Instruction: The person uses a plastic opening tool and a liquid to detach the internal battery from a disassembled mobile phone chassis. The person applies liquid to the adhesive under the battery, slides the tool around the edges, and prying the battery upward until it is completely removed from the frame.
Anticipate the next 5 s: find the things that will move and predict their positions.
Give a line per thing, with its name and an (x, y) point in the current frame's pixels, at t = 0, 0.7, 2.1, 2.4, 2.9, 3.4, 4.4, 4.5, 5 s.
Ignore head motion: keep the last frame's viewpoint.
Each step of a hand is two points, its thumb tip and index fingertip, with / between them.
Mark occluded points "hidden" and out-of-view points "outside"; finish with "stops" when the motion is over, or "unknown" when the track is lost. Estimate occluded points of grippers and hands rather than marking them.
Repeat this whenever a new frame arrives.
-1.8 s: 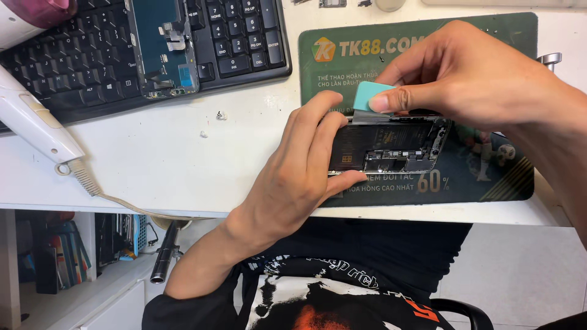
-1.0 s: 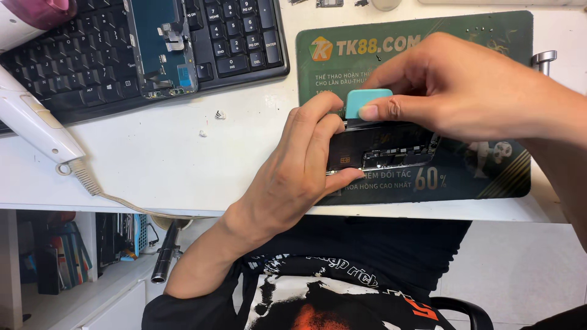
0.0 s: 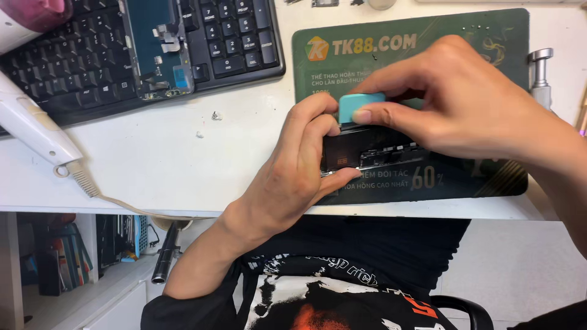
opened phone chassis with battery: (367, 148) (366, 148) (382, 144) (382, 145) (385, 144) (384, 147) (390, 143) (391, 143) (388, 139)
teal opening tool: (359, 110) (357, 107) (444, 136) (422, 138) (448, 149) (440, 145) (454, 142) (447, 143) (471, 116)
left hand: (360, 175)/(332, 135) (358, 171)/(331, 139) (355, 160)/(341, 146) (355, 163)/(341, 149) (348, 158)/(344, 156) (346, 161)/(345, 160) (356, 163)/(347, 153) (356, 163)/(347, 152) (358, 159)/(343, 143)
right hand: (352, 118)/(348, 114) (349, 114)/(348, 116) (463, 141)/(455, 127) (443, 147)/(432, 133) (469, 155)/(460, 147) (462, 153)/(450, 141) (482, 149)/(467, 138) (472, 149)/(456, 138) (472, 128)/(466, 116)

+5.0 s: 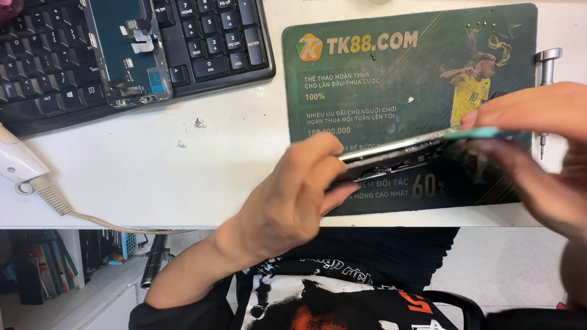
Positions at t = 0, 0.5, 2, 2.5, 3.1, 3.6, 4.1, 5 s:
opened phone chassis with battery: (383, 158) (372, 154) (362, 160) (389, 169) (406, 169) (395, 163) (405, 157) (410, 156)
teal opening tool: (472, 134) (476, 109) (509, 141) (508, 142) (508, 142) (508, 142) (508, 142) hidden
left hand: (351, 176)/(335, 163) (348, 179)/(307, 169) (401, 200)/(338, 151) (331, 181)/(377, 100) (380, 205)/(377, 117) (373, 195)/(346, 112) (374, 197)/(345, 116) (375, 194)/(359, 117)
right hand: (471, 144)/(465, 130) (465, 108)/(488, 90) (500, 140)/(520, 122) (405, 160)/(418, 138) (391, 133)/(388, 118) (366, 143)/(374, 140) (419, 138)/(414, 122) (440, 150)/(438, 123)

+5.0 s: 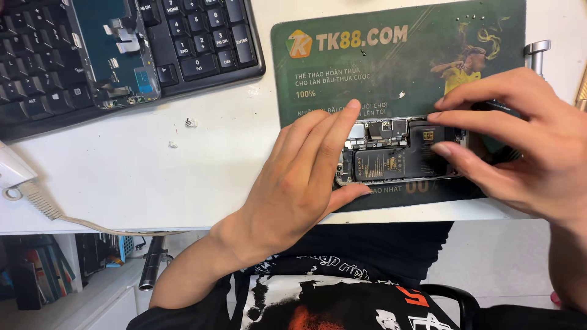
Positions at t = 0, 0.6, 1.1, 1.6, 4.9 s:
opened phone chassis with battery: (402, 150) (399, 150) (391, 153) (390, 153) (384, 157)
left hand: (369, 189)/(350, 112) (365, 190)/(354, 117) (361, 191)/(347, 117) (370, 190)/(358, 130) (359, 187)/(364, 125)
right hand: (431, 143)/(429, 116) (433, 142)/(430, 119) (405, 146)/(393, 134) (401, 140)/(406, 130) unknown

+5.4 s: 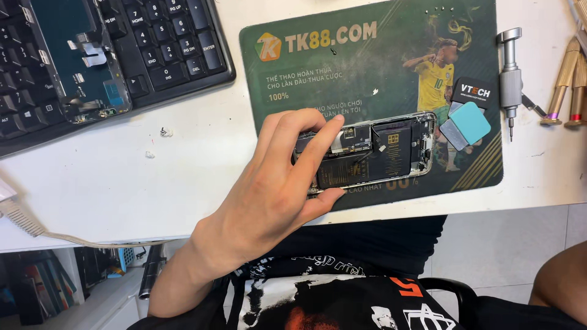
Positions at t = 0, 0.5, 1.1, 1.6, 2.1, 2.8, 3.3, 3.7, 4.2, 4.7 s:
curved metal tweezers: hidden (549, 131) (452, 112) (424, 128) (422, 129) (422, 130) (422, 132) (422, 133) (419, 135) (439, 134)

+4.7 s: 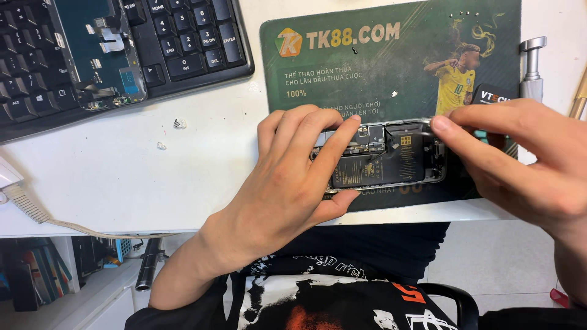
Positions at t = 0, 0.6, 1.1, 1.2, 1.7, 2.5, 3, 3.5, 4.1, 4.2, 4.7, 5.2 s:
opened phone chassis with battery: (379, 156) (370, 163) (368, 157) (367, 159) (366, 159) (361, 160) (364, 161) (370, 161) (372, 162) (371, 162) (382, 159) (381, 159)
curved metal tweezers: (463, 136) (406, 162) (363, 196) (356, 199) (335, 212) (347, 195) (361, 184) (395, 167) (408, 163) (427, 152) (472, 146) (469, 139)
left hand: (350, 191)/(352, 125) (331, 126)/(344, 118) (335, 201)/(325, 135) (335, 204)/(324, 130) (333, 203)/(315, 128) (335, 202)/(316, 129) (332, 206)/(307, 144) (335, 195)/(310, 157) (334, 200)/(310, 156) (338, 205)/(316, 152) (361, 189)/(348, 135) (359, 189)/(353, 133)
right hand: (458, 131)/(434, 124) (401, 153)/(378, 134) (366, 169)/(339, 155) (356, 174)/(337, 155) (354, 177)/(332, 163) (363, 172)/(350, 156) (382, 164)/(364, 147) (397, 145)/(379, 143) (401, 143)/(388, 141) (414, 140)/(405, 129) (452, 144)/(451, 119) (450, 135)/(452, 107)

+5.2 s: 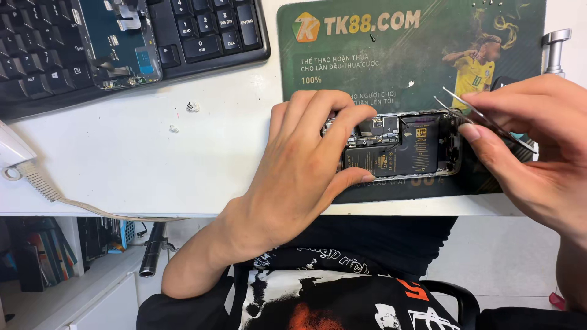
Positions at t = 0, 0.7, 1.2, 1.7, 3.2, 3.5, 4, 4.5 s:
teal opening tool: (496, 117) (496, 117) (496, 117) (500, 127) (461, 144) (460, 147) (455, 151) (450, 152)
curved metal tweezers: (488, 122) (508, 104) (585, 97) stops
left hand: (367, 177)/(366, 118) (365, 175)/(369, 121) (369, 188)/(372, 113) (370, 180)/(377, 105) (366, 184)/(377, 115) (367, 185)/(376, 115) (370, 188)/(374, 116) (371, 185)/(371, 117)
right hand: (463, 125)/(466, 97) (503, 128)/(511, 87) (563, 107)/(575, 92) (494, 119)/(514, 99) (457, 131)/(458, 135) (460, 135)/(452, 138) (458, 136)/(449, 142) (447, 146)/(450, 142)

